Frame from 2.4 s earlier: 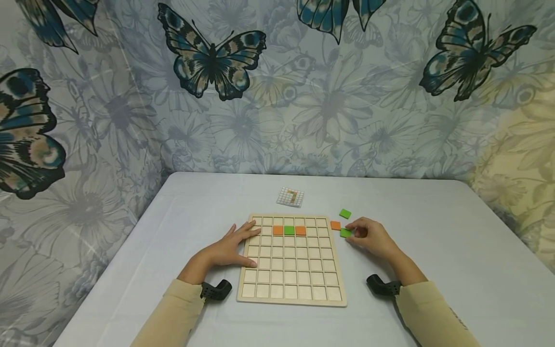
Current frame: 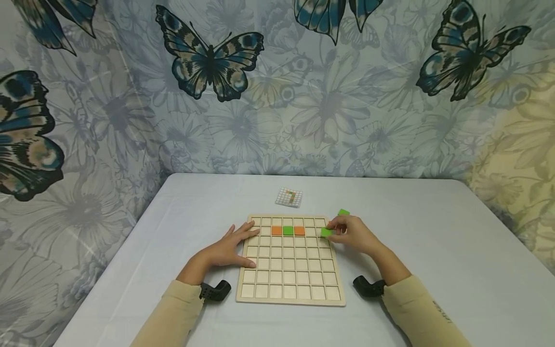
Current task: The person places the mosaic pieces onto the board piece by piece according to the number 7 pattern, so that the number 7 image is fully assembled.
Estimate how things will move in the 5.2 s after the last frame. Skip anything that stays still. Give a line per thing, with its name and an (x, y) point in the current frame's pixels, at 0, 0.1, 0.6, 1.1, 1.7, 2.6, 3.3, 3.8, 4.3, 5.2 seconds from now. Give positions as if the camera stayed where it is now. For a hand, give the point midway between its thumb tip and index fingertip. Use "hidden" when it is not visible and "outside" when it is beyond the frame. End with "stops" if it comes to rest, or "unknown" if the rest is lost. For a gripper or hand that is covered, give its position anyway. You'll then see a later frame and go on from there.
green square tile: (326, 232) (323, 232) (313, 232) (303, 233) (299, 238) stops
right hand: (335, 236) (333, 236) (321, 235) (310, 235) (307, 241) (308, 243) (324, 231) (338, 226) (344, 225) (345, 226)

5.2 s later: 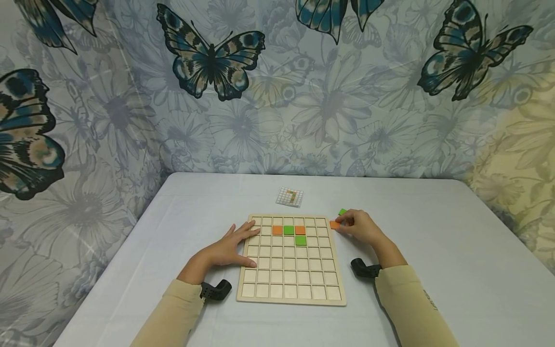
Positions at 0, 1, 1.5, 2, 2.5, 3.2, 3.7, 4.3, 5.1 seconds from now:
orange square tile: (335, 225) (333, 225) (321, 232) (312, 238) (307, 242) (301, 250) stops
right hand: (345, 226) (344, 227) (331, 233) (320, 240) (315, 245) (308, 253) (309, 254) (310, 254) (321, 232)

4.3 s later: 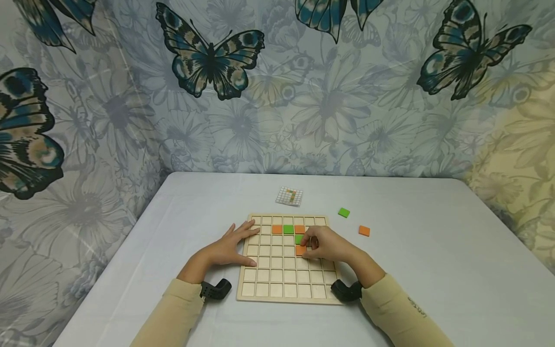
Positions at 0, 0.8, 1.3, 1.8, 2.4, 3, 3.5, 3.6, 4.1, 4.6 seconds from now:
green square tile: (343, 212) (343, 212) hidden hidden (344, 211) (344, 211) (343, 212) (341, 211) (332, 209) (327, 217)
right hand: (310, 253) (321, 231) (335, 216) (347, 206) (352, 212) (355, 213) (353, 214) (352, 213) (341, 211) (336, 219)

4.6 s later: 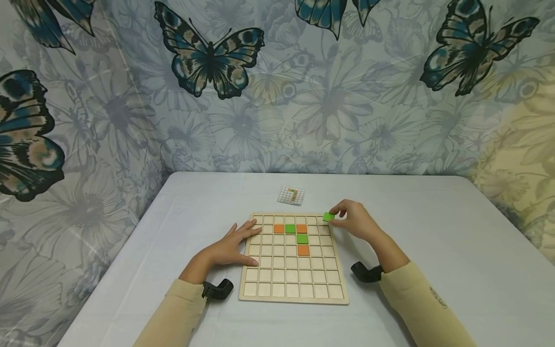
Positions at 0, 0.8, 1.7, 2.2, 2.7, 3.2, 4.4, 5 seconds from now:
green square tile: (329, 217) (313, 233) (305, 250) (303, 259) stops
right hand: (338, 219) (320, 237) (312, 254) (311, 263) (312, 265) (311, 266) (350, 235) (366, 225)

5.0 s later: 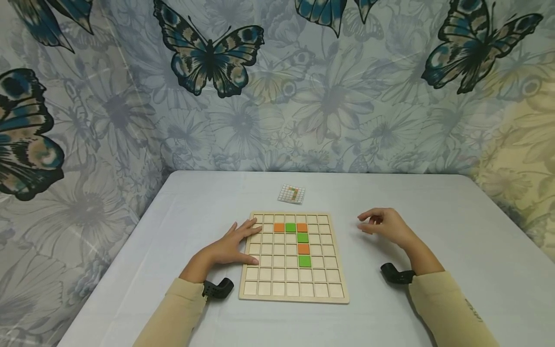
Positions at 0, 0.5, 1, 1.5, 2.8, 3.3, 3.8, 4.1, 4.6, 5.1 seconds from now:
orange square tile: hidden (367, 227) (367, 228) (368, 228) (355, 227) (341, 231) (327, 239) (320, 245) (309, 258) (305, 268)
right hand: (366, 224) (375, 226) (377, 229) (378, 230) (365, 230) (351, 233) (337, 243) (329, 249) (317, 262) (314, 271)

